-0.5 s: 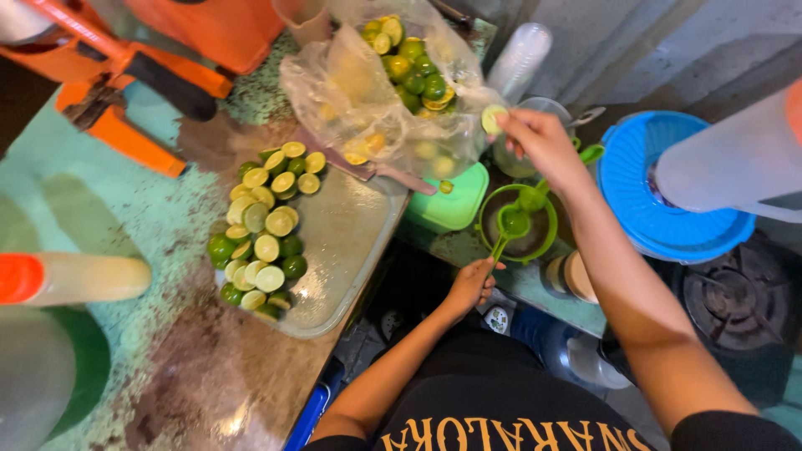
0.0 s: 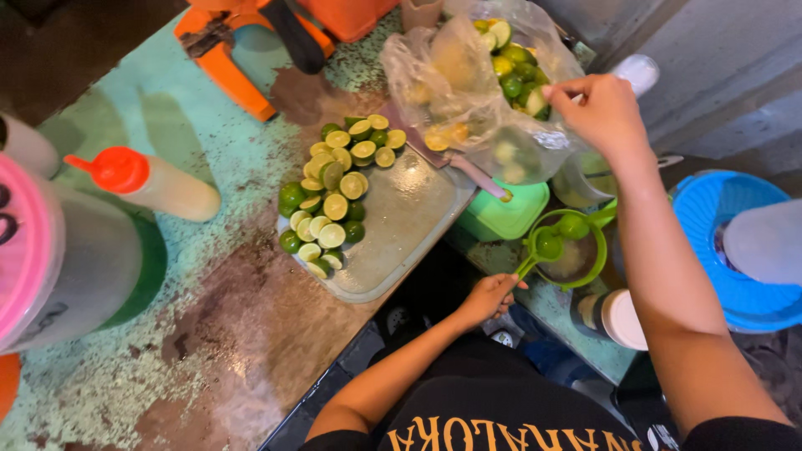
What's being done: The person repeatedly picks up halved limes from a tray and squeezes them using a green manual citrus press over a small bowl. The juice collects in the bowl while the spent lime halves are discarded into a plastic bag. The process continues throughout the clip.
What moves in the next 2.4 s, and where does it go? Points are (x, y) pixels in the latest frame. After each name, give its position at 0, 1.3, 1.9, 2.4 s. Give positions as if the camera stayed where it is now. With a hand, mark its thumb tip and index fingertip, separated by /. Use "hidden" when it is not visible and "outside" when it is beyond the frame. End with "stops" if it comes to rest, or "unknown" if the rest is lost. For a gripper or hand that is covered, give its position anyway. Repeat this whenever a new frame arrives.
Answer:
green manual citrus press: (558, 238) (570, 245) (599, 254) (596, 248)
fresh lime half: hidden (487, 191) (585, 260) (585, 254)
left hand: (515, 278)/(523, 290) (511, 287)/(519, 299) (549, 291)/(554, 305) (548, 288)/(553, 301)
right hand: (557, 83)/(560, 85) (485, 202)/(489, 185) (584, 261)/(588, 255) (589, 253)/(590, 249)

